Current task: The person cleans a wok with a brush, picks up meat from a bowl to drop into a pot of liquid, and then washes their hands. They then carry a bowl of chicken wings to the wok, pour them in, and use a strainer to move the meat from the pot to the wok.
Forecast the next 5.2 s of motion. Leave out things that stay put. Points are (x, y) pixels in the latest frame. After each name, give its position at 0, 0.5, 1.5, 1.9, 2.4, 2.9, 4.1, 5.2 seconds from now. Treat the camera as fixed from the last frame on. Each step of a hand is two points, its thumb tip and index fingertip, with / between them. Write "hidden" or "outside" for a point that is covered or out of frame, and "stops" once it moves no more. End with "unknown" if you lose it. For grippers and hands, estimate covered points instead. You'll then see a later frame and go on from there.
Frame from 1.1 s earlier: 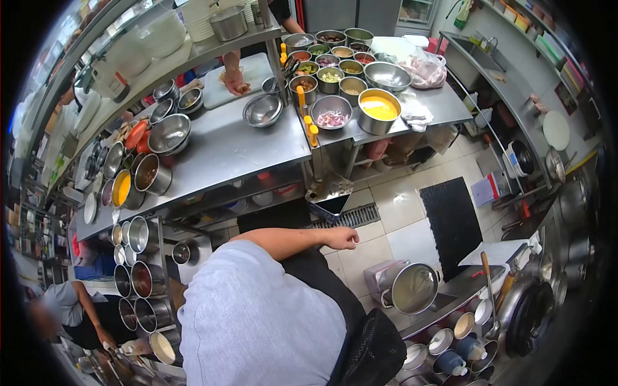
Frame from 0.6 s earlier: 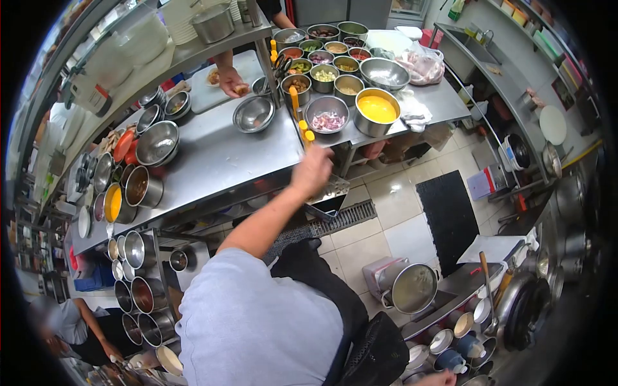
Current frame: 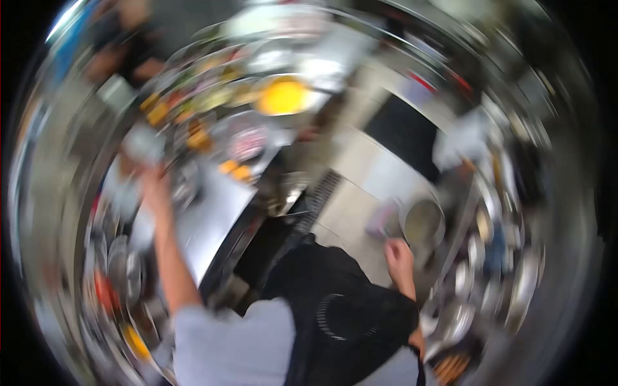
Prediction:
fine mesh strainer with metal handle: hidden outside outside (442, 372) (452, 324) (452, 324) (452, 324) (453, 332)
small pale piece of meat: hidden hidden outside outside (450, 378) outside (223, 244) (398, 339)
left hand: (168, 172)/(166, 166) (194, 166)/(198, 168) outside (453, 382)/(459, 377) (450, 360)/(454, 357) outside (203, 214)/(213, 213) (399, 306)/(406, 302)
right hand: (389, 245)/(390, 243) (387, 287)/(386, 286) outside outside outside outside outside (403, 364)/(401, 365)

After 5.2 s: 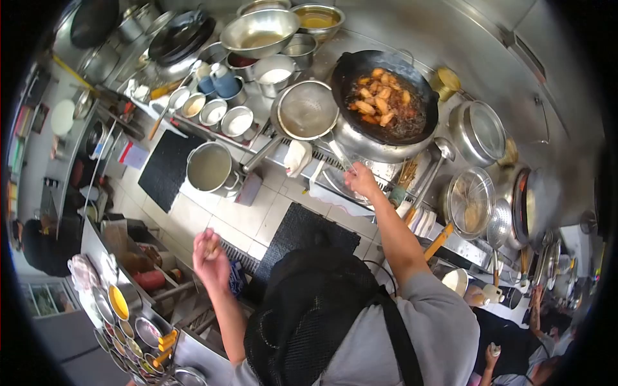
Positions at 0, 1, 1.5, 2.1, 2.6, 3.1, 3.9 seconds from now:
fine mesh strainer with metal handle: (308, 110) (473, 186) (502, 228) (478, 209) stops
wire spider skimmer with wooden handle: (471, 203) (471, 203) (469, 201) (440, 126) (442, 136) (448, 144) (448, 153)
small pale piece of meat: (211, 253) (460, 195) (489, 231) (464, 214) (464, 212) stops
small browned piece of meat: hidden (465, 186) (494, 226) (469, 208) (469, 206) hidden hidden
left hand: (200, 243)/(201, 232) (404, 226)/(404, 219) (431, 227)/(427, 225) (414, 212)/(408, 211) (411, 217)/(406, 216) (408, 219)/(403, 217) (407, 224)/(401, 220)
right hand: (344, 172)/(349, 173) (441, 268)/(438, 271) (467, 288)/(463, 287) (462, 263)/(458, 266) (464, 263)/(460, 267) (466, 262)/(463, 268) (462, 260)/(458, 265)

